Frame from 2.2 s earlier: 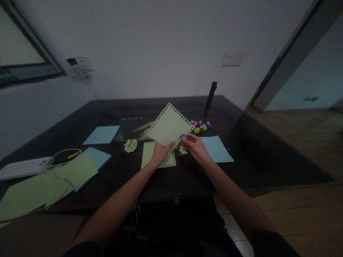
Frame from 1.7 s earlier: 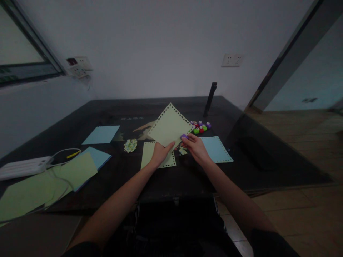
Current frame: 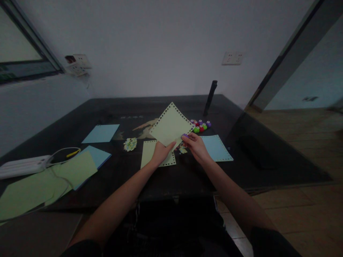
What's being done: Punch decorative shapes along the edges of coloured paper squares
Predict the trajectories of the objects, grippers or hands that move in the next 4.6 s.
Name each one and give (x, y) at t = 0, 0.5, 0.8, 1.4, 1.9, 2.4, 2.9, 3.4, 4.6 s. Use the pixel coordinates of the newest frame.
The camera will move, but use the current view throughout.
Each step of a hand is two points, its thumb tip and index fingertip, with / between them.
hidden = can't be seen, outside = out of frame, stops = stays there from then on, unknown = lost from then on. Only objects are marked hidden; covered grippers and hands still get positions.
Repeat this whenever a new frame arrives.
right hand: (182, 137)/(185, 137) (183, 137)/(185, 137) (182, 137)/(186, 138) (183, 137)/(184, 138) (183, 136)/(185, 139) (183, 136)/(185, 136) (182, 137)/(181, 135) (191, 130)/(184, 136) (187, 131)/(186, 138)

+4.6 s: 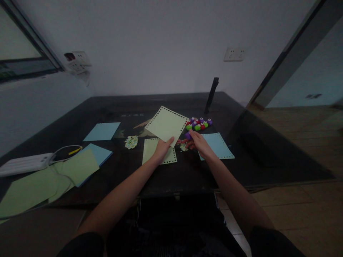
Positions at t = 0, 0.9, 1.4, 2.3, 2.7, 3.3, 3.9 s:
light green punched paper square: (167, 125) (169, 123) (172, 124) (178, 129) (183, 132) (187, 133) (201, 131)
purple craft punch: (189, 136) (204, 125) (212, 128) (210, 127) (210, 123) (208, 126) (208, 126)
left hand: (174, 137)/(176, 136) (173, 137)/(173, 140) (174, 139)/(174, 144) (179, 142)/(178, 143) (181, 145)/(179, 145) (175, 139)/(175, 140) (187, 135)/(183, 124)
right hand: (188, 129)/(187, 136) (200, 127)/(202, 123) (209, 130)/(210, 128) (206, 128)/(206, 125) (208, 126)/(207, 123) (200, 133)/(201, 132) (216, 132)/(217, 131)

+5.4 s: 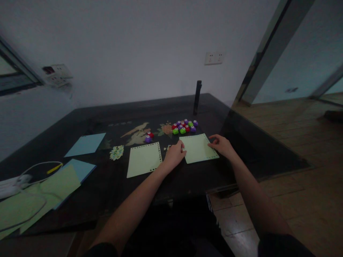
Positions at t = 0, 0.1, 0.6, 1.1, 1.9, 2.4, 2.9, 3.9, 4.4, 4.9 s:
light green punched paper square: (145, 159) (145, 159) (145, 159) (145, 159) (145, 158) (145, 158) (144, 156) (143, 136) (155, 127) (170, 122)
left hand: (184, 152)/(184, 148) (185, 151)/(184, 148) (151, 145)/(152, 145) (141, 155)/(140, 144) (142, 156)/(141, 145) (140, 154)/(141, 146) (134, 144)/(134, 143) (136, 140)/(137, 139) (137, 140)/(139, 139) (148, 138)/(147, 133)
right hand: (209, 145)/(209, 139) (209, 144)/(210, 140) (208, 140)/(209, 139) (159, 145)/(158, 142) (155, 149)/(154, 142) (154, 149)/(154, 141) (154, 146)/(154, 138) unknown

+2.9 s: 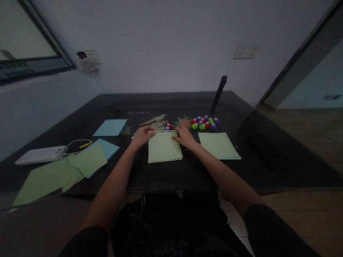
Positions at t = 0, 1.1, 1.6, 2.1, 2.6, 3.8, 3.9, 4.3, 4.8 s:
light green punched paper square: (164, 146) (166, 127) (180, 118) (196, 116) (194, 116) (194, 117) (194, 118) (194, 117) (197, 110)
purple craft punch: (167, 128) (167, 128) (167, 128) (167, 128) (167, 128) (167, 128) (167, 128) (167, 128) (180, 129)
red craft punch: (170, 126) (170, 126) (170, 126) (170, 126) hidden (160, 128) stops
left hand: (155, 133)/(154, 132) (158, 129)/(158, 128) (159, 129)/(160, 129) (168, 129)/(167, 124) (171, 128)/(170, 124) (164, 132)/(162, 126) (164, 130)/(162, 122) (169, 131)/(167, 128) (183, 133)/(182, 128)

